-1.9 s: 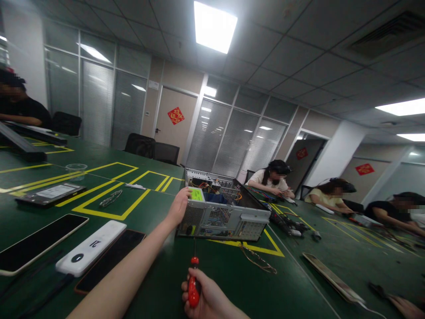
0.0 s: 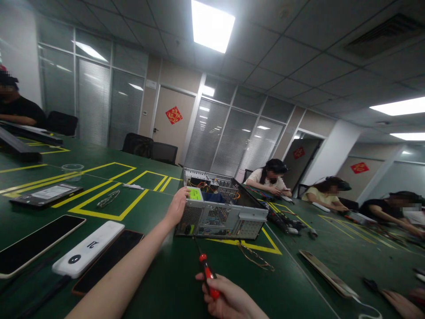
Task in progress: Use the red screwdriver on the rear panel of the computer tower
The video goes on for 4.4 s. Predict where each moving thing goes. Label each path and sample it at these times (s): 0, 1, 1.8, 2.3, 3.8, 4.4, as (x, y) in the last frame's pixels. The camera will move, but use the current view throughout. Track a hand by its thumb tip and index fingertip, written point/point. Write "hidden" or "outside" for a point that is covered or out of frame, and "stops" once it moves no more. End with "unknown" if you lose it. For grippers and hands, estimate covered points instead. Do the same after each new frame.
red and black screwdriver: (206, 268) (206, 268) (208, 269) (199, 270) (199, 249) (205, 238)
right hand: (205, 280)/(201, 276) (202, 273)/(202, 281) (204, 270)/(204, 276) (203, 281)/(197, 274) (197, 250)/(194, 257) (206, 232)/(208, 243)

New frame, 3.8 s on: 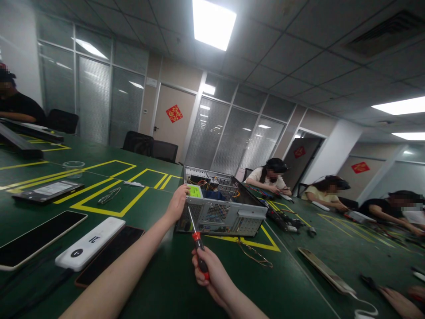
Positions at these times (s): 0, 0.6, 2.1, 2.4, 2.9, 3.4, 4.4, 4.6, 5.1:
red and black screwdriver: (199, 245) (205, 234) (201, 237) (200, 238) (199, 239) (199, 240) (199, 239) stops
right hand: (197, 245)/(194, 253) (205, 228)/(207, 239) (201, 231)/(198, 240) (202, 233)/(193, 238) (199, 232)/(191, 241) (201, 234)/(195, 241) (199, 232)/(193, 240) (202, 232)/(200, 240) (204, 233)/(195, 237)

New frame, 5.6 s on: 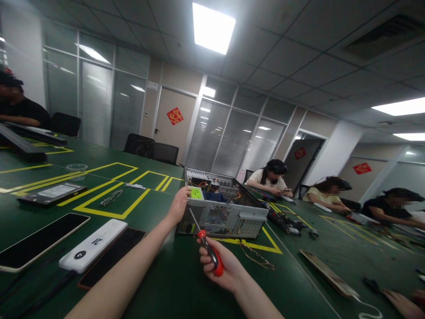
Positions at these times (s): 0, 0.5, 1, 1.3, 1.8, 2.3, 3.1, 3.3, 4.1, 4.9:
red and black screwdriver: (205, 242) (213, 267) (212, 268) (212, 266) (207, 268) (208, 268) stops
right hand: (205, 237)/(199, 241) (209, 262)/(208, 267) (209, 261)/(207, 266) (208, 261)/(209, 263) (208, 261)/(202, 264) (210, 259)/(202, 264) (210, 261)/(209, 267) (211, 260)/(205, 266) (215, 260)/(205, 268) (211, 259)/(209, 266)

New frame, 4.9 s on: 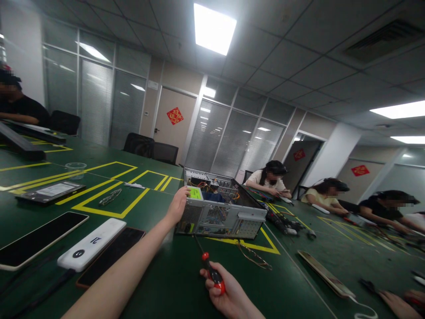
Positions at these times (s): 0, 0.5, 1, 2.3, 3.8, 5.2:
red and black screwdriver: (208, 265) (207, 266) (206, 267) (220, 244) (213, 238) (216, 242)
right hand: (210, 259)/(208, 266) (209, 260)/(205, 267) (208, 263)/(203, 267) (217, 244)/(217, 241) (226, 259)/(213, 241) (218, 253)/(211, 252)

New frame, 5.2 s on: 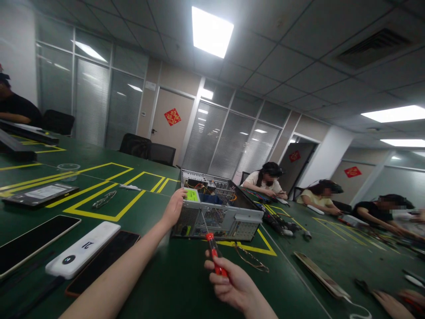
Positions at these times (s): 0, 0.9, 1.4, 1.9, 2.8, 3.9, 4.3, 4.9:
red and black screwdriver: (212, 245) (211, 247) (208, 243) (205, 246) (184, 270) (186, 268) (185, 268) (176, 272)
right hand: (213, 256)/(207, 255) (213, 254)/(204, 253) (216, 256)/(205, 252) (213, 257)/(200, 249) (184, 274)/(177, 273) (186, 271)/(179, 274) (186, 270)/(180, 275) (182, 297)/(168, 284)

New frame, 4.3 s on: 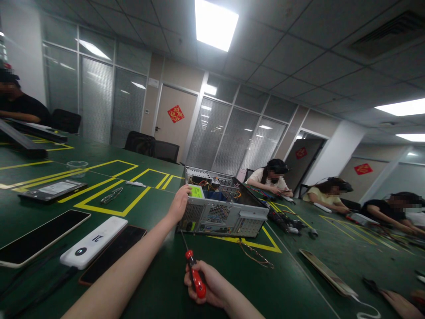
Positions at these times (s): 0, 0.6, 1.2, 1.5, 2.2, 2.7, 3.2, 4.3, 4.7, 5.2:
red and black screwdriver: (191, 263) (182, 266) (190, 263) (183, 267) (188, 264) (187, 262) (179, 267) (205, 248) (204, 249) (212, 246)
right hand: (192, 264)/(186, 269) (188, 290)/(175, 277) (188, 278)/(186, 275) (189, 298)/(175, 275) (187, 274)/(182, 274) (186, 278)/(180, 277) (183, 293)/(174, 275) (197, 261)/(197, 257) (196, 259)/(196, 255) (204, 253)/(211, 249)

